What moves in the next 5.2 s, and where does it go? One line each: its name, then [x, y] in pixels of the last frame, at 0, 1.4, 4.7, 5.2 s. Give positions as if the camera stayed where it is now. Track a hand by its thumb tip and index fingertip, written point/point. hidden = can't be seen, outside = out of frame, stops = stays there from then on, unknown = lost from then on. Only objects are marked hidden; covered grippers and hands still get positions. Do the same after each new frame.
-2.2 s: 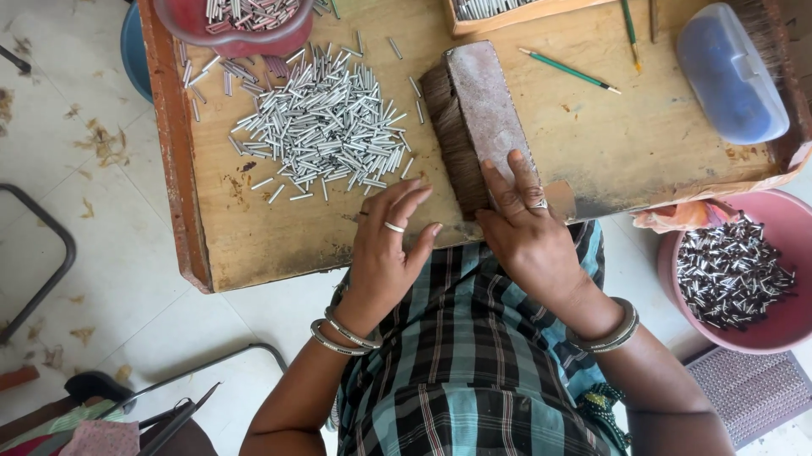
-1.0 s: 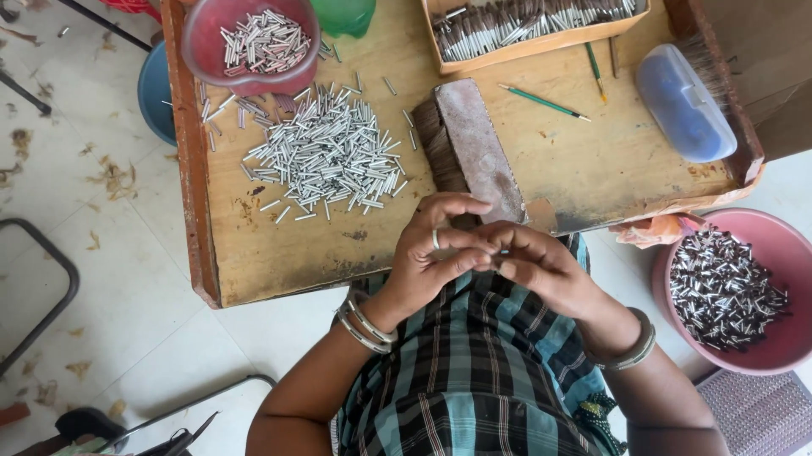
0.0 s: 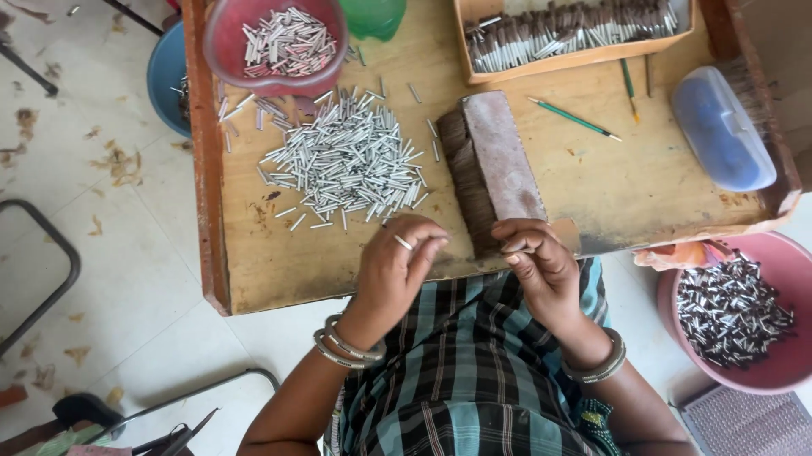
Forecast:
tuft of brown bristles: [513, 251] [482, 272] hidden hidden
left hand: [440, 240]/[440, 232] [489, 281]/[486, 255] [327, 346]/[331, 346] unknown
right hand: [506, 252]/[506, 250] [503, 288]/[507, 268] [565, 330]/[559, 323] [549, 274]/[549, 265]

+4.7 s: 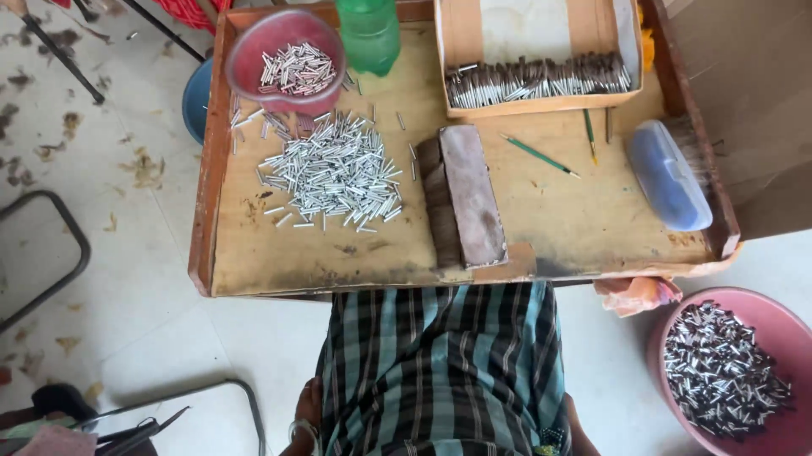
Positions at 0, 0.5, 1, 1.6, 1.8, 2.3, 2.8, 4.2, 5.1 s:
wooden tray table: [459, 158] [459, 158] [459, 158] [459, 158] [459, 158] [459, 158] [459, 158] [453, 192] [462, 204]
right hand: [555, 395]/[551, 388] [541, 334]/[543, 325] [542, 307]/[545, 297] [588, 332]/[590, 321] [579, 314]/[586, 307] [458, 309]/[461, 290] [617, 301]/[636, 287] [749, 279]/[709, 237] [461, 302]/[461, 291]

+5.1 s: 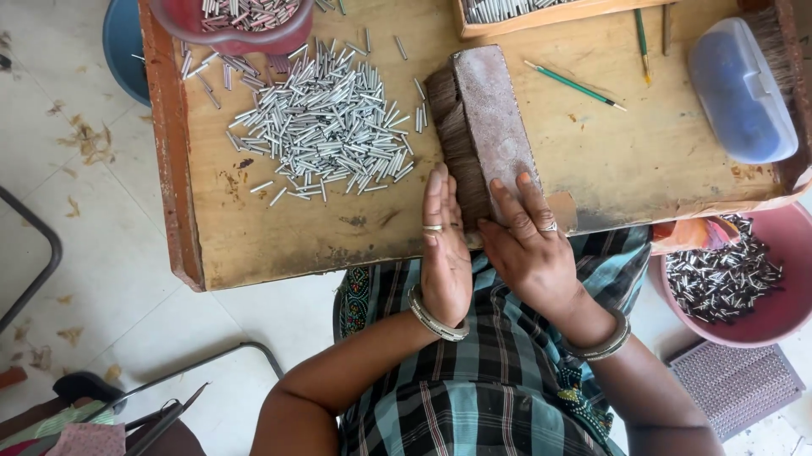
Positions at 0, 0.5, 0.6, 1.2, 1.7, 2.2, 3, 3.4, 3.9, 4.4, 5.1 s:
tuft of brown bristles: hidden hidden hidden [494, 226] [499, 252] [487, 245] [497, 247] [487, 254] [472, 264] [479, 280] [489, 289]
small silver metal ferrule: hidden hidden hidden hidden hidden hidden [479, 248] [476, 251] [485, 266] [498, 283] [503, 291]
left hand: [426, 235]/[438, 171] [453, 231]/[445, 178] [467, 237]/[468, 178] [484, 234]/[473, 161] [484, 247]/[485, 239] [474, 255]/[483, 257] [471, 252]/[479, 239] [473, 256]/[480, 241] [474, 269]/[473, 255] [490, 289]/[481, 259] [495, 294]/[487, 267]
right hand: [485, 235]/[485, 222] [482, 219]/[481, 195] [485, 228]/[477, 193] [514, 235]/[517, 225] [505, 283]/[490, 249] [482, 259]/[490, 252] [499, 250]/[496, 246] [494, 256]/[499, 251] [492, 284]/[496, 263] [503, 300]/[511, 275] [508, 296]/[514, 280]

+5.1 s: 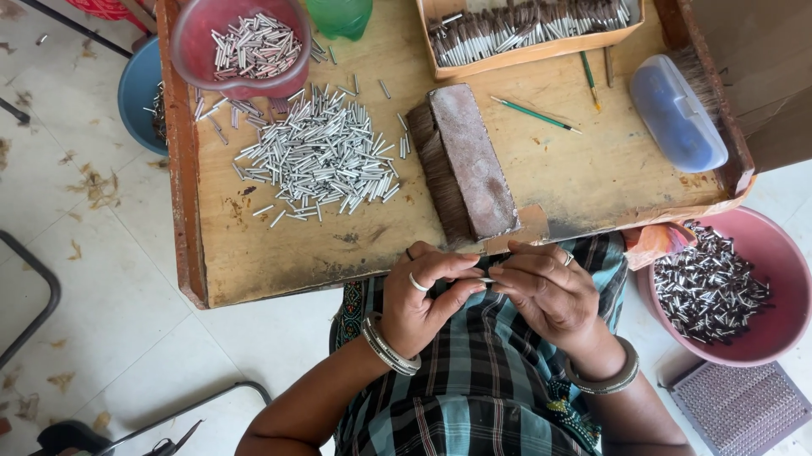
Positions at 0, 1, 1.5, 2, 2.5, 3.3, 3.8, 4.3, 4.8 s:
small silver metal ferrule: [487, 280] [409, 186] [409, 186] [409, 186] [409, 186] [409, 186] hidden hidden hidden
tuft of brown bristles: hidden hidden [465, 228] [486, 274] [475, 239] [504, 241] [508, 242] [504, 254] [495, 267]
left hand: [481, 285]/[471, 257] [439, 239]/[436, 198] [460, 235]/[456, 171] [481, 280]/[488, 262] [466, 253]/[477, 255] [394, 178]/[387, 172] [368, 168]/[359, 167] [483, 259]/[491, 248] [479, 267]/[488, 254]
right hand: [492, 285]/[496, 269] [469, 220]/[475, 209] [475, 227]/[476, 216] [491, 279]/[481, 268] [469, 259]/[477, 248] [491, 239]/[497, 235] [498, 242]/[500, 236] [505, 256]/[504, 254] [501, 270]/[504, 262]

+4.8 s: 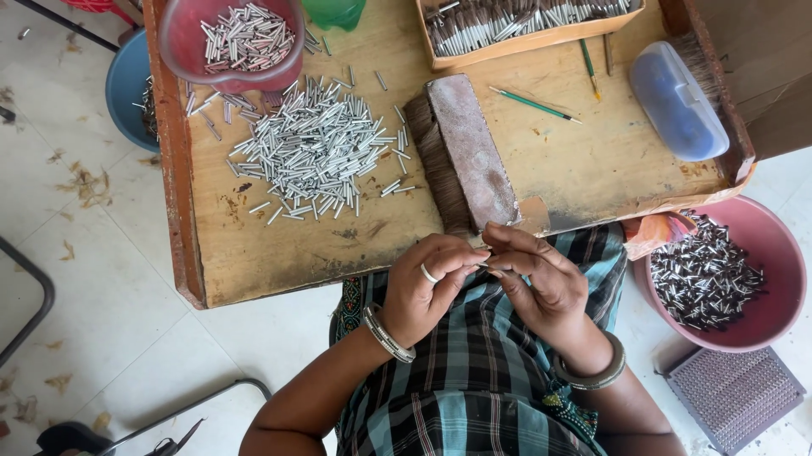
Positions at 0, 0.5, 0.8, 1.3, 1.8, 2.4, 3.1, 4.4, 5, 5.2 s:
tuft of brown bristles: [487, 265] [467, 271] [472, 273] [474, 272] hidden hidden hidden hidden hidden hidden
small silver metal ferrule: [480, 262] [483, 274] [490, 278] [491, 277] [401, 191] stops
small silver metal ferrule: hidden hidden hidden hidden hidden hidden hidden [460, 248] [460, 256] [462, 264]
left hand: [471, 265]/[480, 252] [478, 279]/[474, 256] [482, 283]/[471, 248] [481, 280]/[470, 237] [430, 227]/[408, 186] [450, 233]/[447, 172] [477, 258]/[479, 242] [455, 250]/[464, 240] [457, 259]/[462, 246] [458, 266]/[461, 250]
right hand: [493, 268]/[496, 260] [491, 289]/[495, 266] [494, 292]/[498, 268] [499, 283]/[500, 269] [473, 238]/[471, 225] [457, 235]/[453, 208] [487, 268]/[475, 249] [476, 249]/[476, 247] [476, 261]/[481, 255] [479, 273]/[478, 261]

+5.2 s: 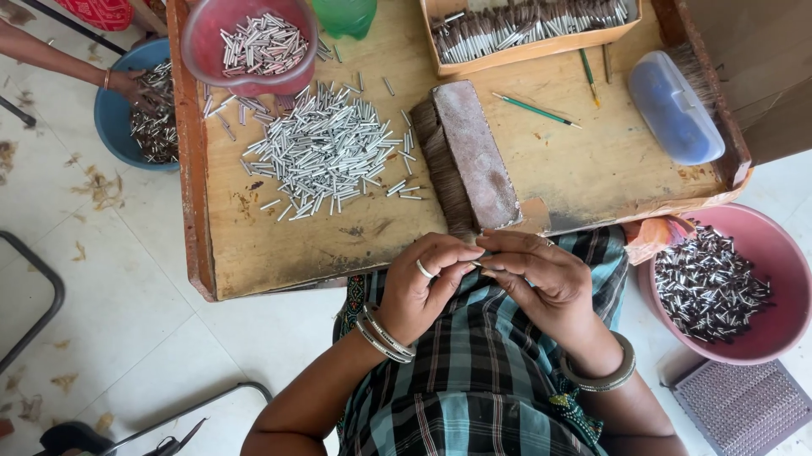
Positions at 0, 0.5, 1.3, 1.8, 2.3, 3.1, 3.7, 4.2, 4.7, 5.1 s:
tuft of brown bristles: hidden hidden hidden hidden hidden [486, 263] [470, 238] [476, 232] [485, 238] [482, 251]
left hand: [470, 264]/[474, 248] [477, 274]/[466, 243] [476, 269]/[472, 232] [432, 232]/[424, 182] [457, 232]/[457, 175] [483, 261]/[490, 244] [452, 245]/[458, 248] [331, 210]/[324, 209] [463, 249]/[468, 238] [463, 250]/[466, 238]
right hand: [491, 272]/[490, 260] [494, 283]/[496, 264] [496, 276]/[495, 263] [473, 231]/[474, 220] [467, 227]/[462, 196] [492, 263]/[484, 255] [466, 245]/[471, 245] [457, 227]/[458, 222] [480, 240]/[479, 239] [483, 250]/[487, 245]

